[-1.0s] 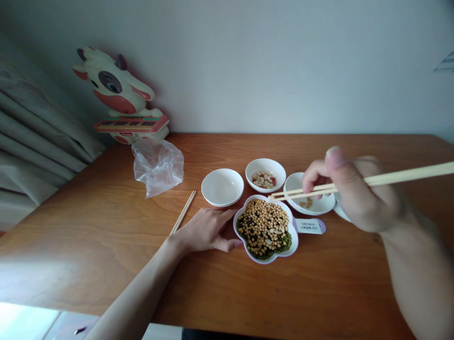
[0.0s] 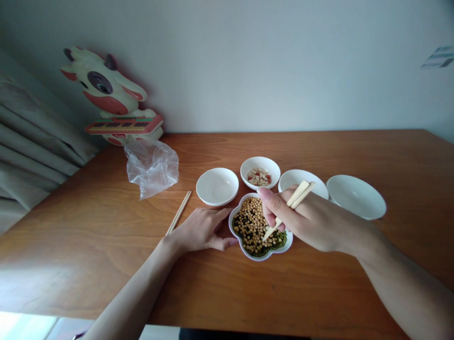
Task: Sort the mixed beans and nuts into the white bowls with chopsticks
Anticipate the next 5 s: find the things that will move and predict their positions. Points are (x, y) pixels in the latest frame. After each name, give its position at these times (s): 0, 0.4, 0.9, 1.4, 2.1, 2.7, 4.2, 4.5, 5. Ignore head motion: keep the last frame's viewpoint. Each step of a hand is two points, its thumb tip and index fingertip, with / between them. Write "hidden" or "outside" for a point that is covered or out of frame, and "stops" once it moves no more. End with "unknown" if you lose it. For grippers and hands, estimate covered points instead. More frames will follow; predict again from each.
pair of wooden chopsticks: (288, 211) (341, 164) (325, 201) (301, 201) (338, 171) (298, 188) (291, 201) (332, 171) (371, 162)
right hand: (261, 195)/(277, 229) (315, 135)/(293, 178) (286, 191)/(299, 220) (271, 187)/(288, 218) (311, 150)/(307, 194) (280, 162)/(291, 204) (265, 183)/(284, 217) (309, 146)/(295, 195) (341, 139)/(328, 183)

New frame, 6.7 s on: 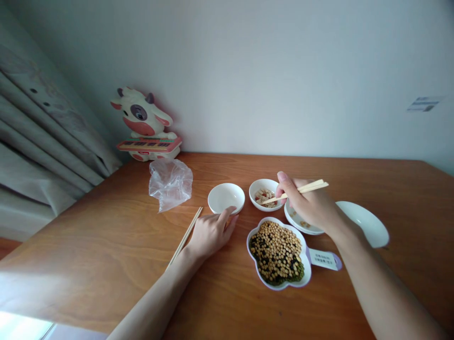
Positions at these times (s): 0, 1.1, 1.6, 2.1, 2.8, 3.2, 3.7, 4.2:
pair of wooden chopsticks: (294, 193) (291, 188) (253, 161) (263, 169) (316, 190) (306, 188) (290, 187) (327, 192)
small empty white bowl: (226, 198) (241, 173) (239, 173) (248, 184) stops
white bowl with peanuts: (267, 195) (254, 202) (226, 204) (223, 202) stops
white bowl with a few soybeans: (304, 217) (304, 217) (304, 217) (304, 217) (307, 214) (291, 208) (277, 205) (275, 205)
flower-shaped dish of mixed beans: (279, 253) (279, 253) (279, 253) (279, 253) (279, 253) (279, 253) (278, 259) (270, 257)
left hand: (233, 219)/(234, 212) (239, 196)/(236, 194) (210, 199)/(210, 205) (206, 196)/(207, 195) (258, 282)/(239, 261) (257, 285)/(251, 251) (249, 248)/(236, 255) (245, 237)/(232, 249)
right hand: (280, 177)/(279, 200) (278, 168)/(271, 196) (245, 150)/(247, 167) (254, 156)/(258, 178) (298, 175)/(300, 200) (290, 173)/(289, 198) (278, 171)/(276, 196) (302, 176)/(297, 201)

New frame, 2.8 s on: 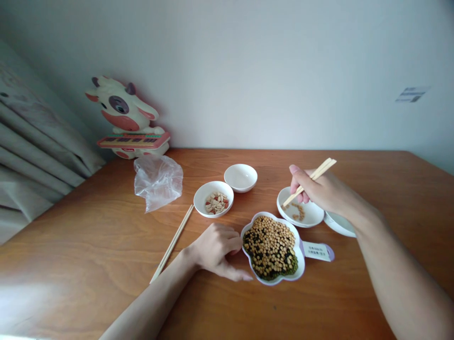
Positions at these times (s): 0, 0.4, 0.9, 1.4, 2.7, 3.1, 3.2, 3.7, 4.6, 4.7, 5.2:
pair of wooden chopsticks: (309, 182) (299, 181) (283, 180) (320, 184) (268, 160) (295, 158) (302, 160) (323, 165) (261, 181) (272, 175) (318, 172)
small empty white bowl: (240, 178) (240, 178) (240, 178) (240, 178) (242, 176) (278, 172) (285, 177) (299, 186) (301, 186) (301, 186) (296, 185)
white bowl with a few soybeans: (300, 207) (285, 202) (271, 200) (268, 199) (268, 199) (268, 199) (268, 199) (268, 199) (251, 195) (251, 195) (254, 194)
flower-shaped dish of mixed beans: (272, 248) (273, 248) (272, 254) (264, 253) (259, 248) stops
left hand: (252, 279)/(233, 259) (251, 282)/(245, 247) (243, 244)/(230, 253) (238, 233)/(226, 247) (233, 233)/(220, 245) stops
right hand: (291, 167)/(294, 194) (282, 166)/(282, 192) (270, 164)/(269, 190) (295, 168)/(290, 195) (259, 147)/(260, 167) (285, 151)/(288, 169) (290, 153)/(294, 171) (304, 150)/(310, 174) (247, 165)/(249, 187) (260, 157)/(260, 180) (302, 159)/(305, 183)

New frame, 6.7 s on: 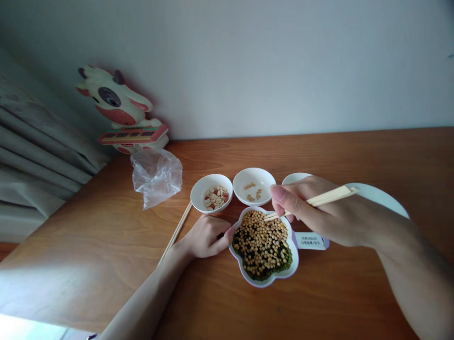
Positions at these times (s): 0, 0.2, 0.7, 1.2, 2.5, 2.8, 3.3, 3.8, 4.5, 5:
pair of wooden chopsticks: (311, 203) (307, 203) (299, 183) (339, 179) (334, 201) (339, 186) (318, 210) (316, 208) (310, 215) (304, 221)
right hand: (272, 199)/(287, 220) (273, 194)/(285, 218) (275, 166)/(281, 195) (293, 161)/(292, 196) (295, 182)/(293, 222) (306, 162)/(296, 200) (284, 202)/(294, 229) (280, 198)/(289, 226) (274, 207)/(286, 229) (268, 215)/(285, 234)

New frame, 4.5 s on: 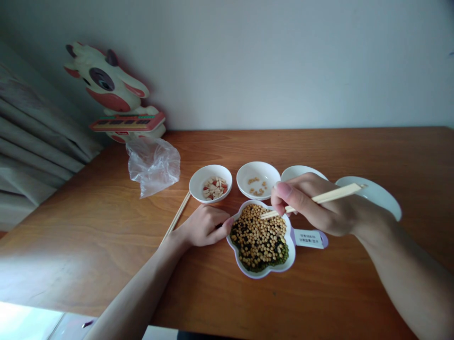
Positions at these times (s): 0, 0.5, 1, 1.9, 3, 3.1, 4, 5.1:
pair of wooden chopsticks: (311, 202) (305, 208) (341, 178) (316, 204) (323, 200) (332, 202) (319, 228) (320, 171)
right hand: (275, 193)/(285, 217) (269, 202)/(284, 222) (308, 156)/(296, 189) (279, 197)/(284, 218) (289, 188)/(297, 210) (309, 187)/(303, 213) (308, 213)/(294, 228) (290, 160)/(296, 196)

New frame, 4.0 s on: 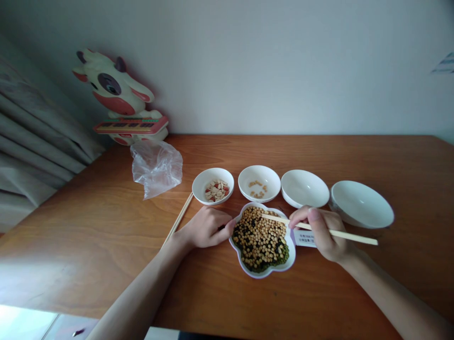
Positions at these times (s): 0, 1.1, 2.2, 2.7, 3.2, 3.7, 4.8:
pair of wooden chopsticks: (318, 229) (318, 175) (316, 172) (300, 203) (295, 202) (325, 182) (302, 197)
right hand: (307, 214)/(294, 229) (291, 164)/(297, 198) (299, 146)/(295, 191) (270, 198)/(283, 217) (265, 190)/(280, 215) (296, 165)/(296, 205) (271, 185)/(282, 210)

